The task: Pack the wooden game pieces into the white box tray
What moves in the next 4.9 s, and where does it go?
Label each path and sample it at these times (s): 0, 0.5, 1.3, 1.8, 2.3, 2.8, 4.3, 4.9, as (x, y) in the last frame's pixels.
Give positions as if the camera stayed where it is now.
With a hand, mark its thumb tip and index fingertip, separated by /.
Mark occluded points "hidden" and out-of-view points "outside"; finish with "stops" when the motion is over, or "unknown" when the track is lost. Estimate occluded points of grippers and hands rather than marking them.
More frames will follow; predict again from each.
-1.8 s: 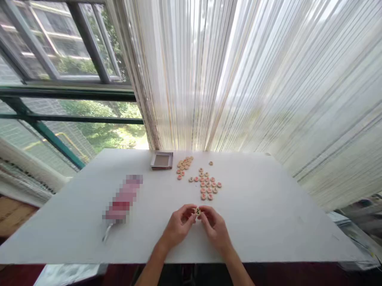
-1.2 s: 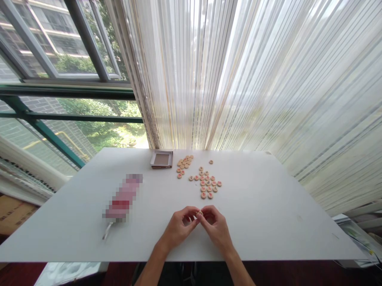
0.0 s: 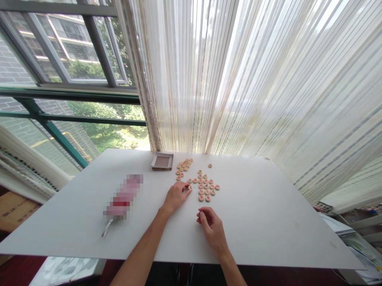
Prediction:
round wooden chess piece: hidden hidden hidden hidden hidden hidden (193, 196) (196, 211)
left hand: (191, 189)/(191, 186) (189, 188)/(190, 186) (189, 188)/(191, 187) (189, 188)/(191, 187) (181, 181)/(184, 177) (184, 172)/(186, 167) (192, 199)/(193, 193) (195, 215)/(199, 207)

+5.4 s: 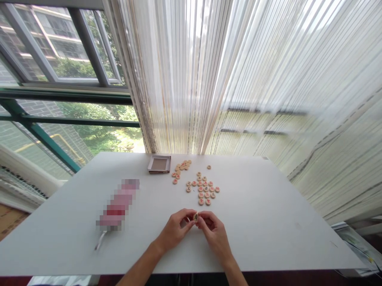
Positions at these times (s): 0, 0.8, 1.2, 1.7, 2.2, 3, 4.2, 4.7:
right hand: (200, 218)/(197, 216) (197, 220)/(198, 219) (200, 217)/(199, 221) (201, 218)/(198, 215) (198, 220)/(197, 215) (195, 223)/(192, 222) (198, 220)/(196, 214) (196, 221)/(197, 219)

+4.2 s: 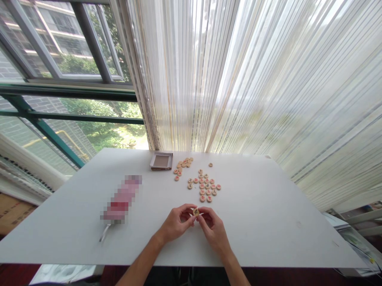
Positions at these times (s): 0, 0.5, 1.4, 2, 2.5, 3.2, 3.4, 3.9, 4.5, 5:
left hand: (197, 218)/(198, 206) (198, 220)/(200, 213) (197, 219)/(199, 212) (196, 216)/(199, 207) (195, 214)/(197, 209) (196, 214)/(195, 214) (193, 208)/(195, 211) (194, 212)/(196, 209) (198, 221)/(198, 213) (198, 223)/(199, 215)

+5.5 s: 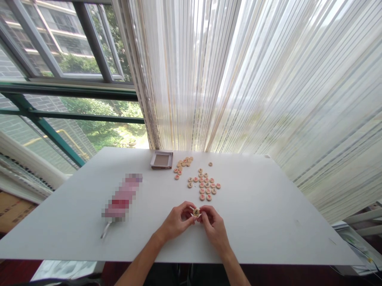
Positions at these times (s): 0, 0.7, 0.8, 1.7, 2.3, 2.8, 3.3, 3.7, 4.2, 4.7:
round wooden chess piece: (196, 212) (194, 206) (194, 205) (193, 166) (195, 169) stops
left hand: (197, 218)/(197, 210) (197, 211)/(193, 204) (197, 206)/(193, 201) (197, 169)/(195, 167) (197, 169)/(196, 169) (197, 168)/(196, 169) (193, 164)/(194, 164) (177, 157)/(178, 156) (188, 166)/(192, 165) (190, 163)/(194, 160)
right hand: (202, 212)/(200, 211) (205, 210)/(202, 209) (207, 209)/(204, 208) (225, 168)/(223, 168) stops

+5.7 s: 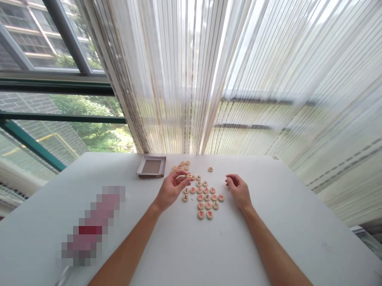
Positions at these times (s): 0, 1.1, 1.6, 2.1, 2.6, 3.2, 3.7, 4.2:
round wooden chess piece: (189, 176) (195, 209) (194, 206) (200, 204) (209, 196) (212, 192) (201, 198) (197, 206)
left hand: (190, 180)/(188, 176) (194, 216)/(194, 207) (193, 213)/(195, 202) (191, 210)/(194, 200) (185, 202)/(188, 196) (201, 182)/(203, 182) (196, 204)/(197, 198) (198, 207)/(197, 203)
right hand: (228, 177)/(226, 177) (198, 208)/(198, 206) (198, 211)/(195, 204) (200, 208)/(198, 202) (209, 199)/(207, 192) (216, 191)/(210, 188) (205, 203)/(201, 193) (199, 212)/(192, 204)

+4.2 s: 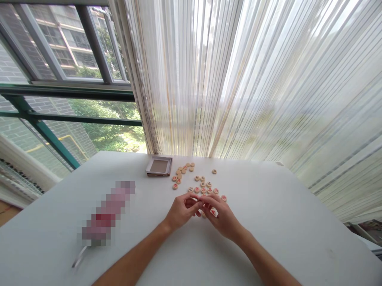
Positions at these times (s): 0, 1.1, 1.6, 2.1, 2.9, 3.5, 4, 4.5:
left hand: (203, 203)/(201, 201) (203, 205)/(204, 196) (202, 205)/(204, 196) (204, 212)/(206, 201) (203, 207)/(205, 195) stops
right hand: (204, 207)/(197, 200) (205, 205)/(200, 196) (208, 204)/(202, 197) (204, 206)/(205, 205) (206, 206)/(201, 197) (205, 205)/(201, 200) (203, 209)/(200, 205) (203, 209)/(200, 205)

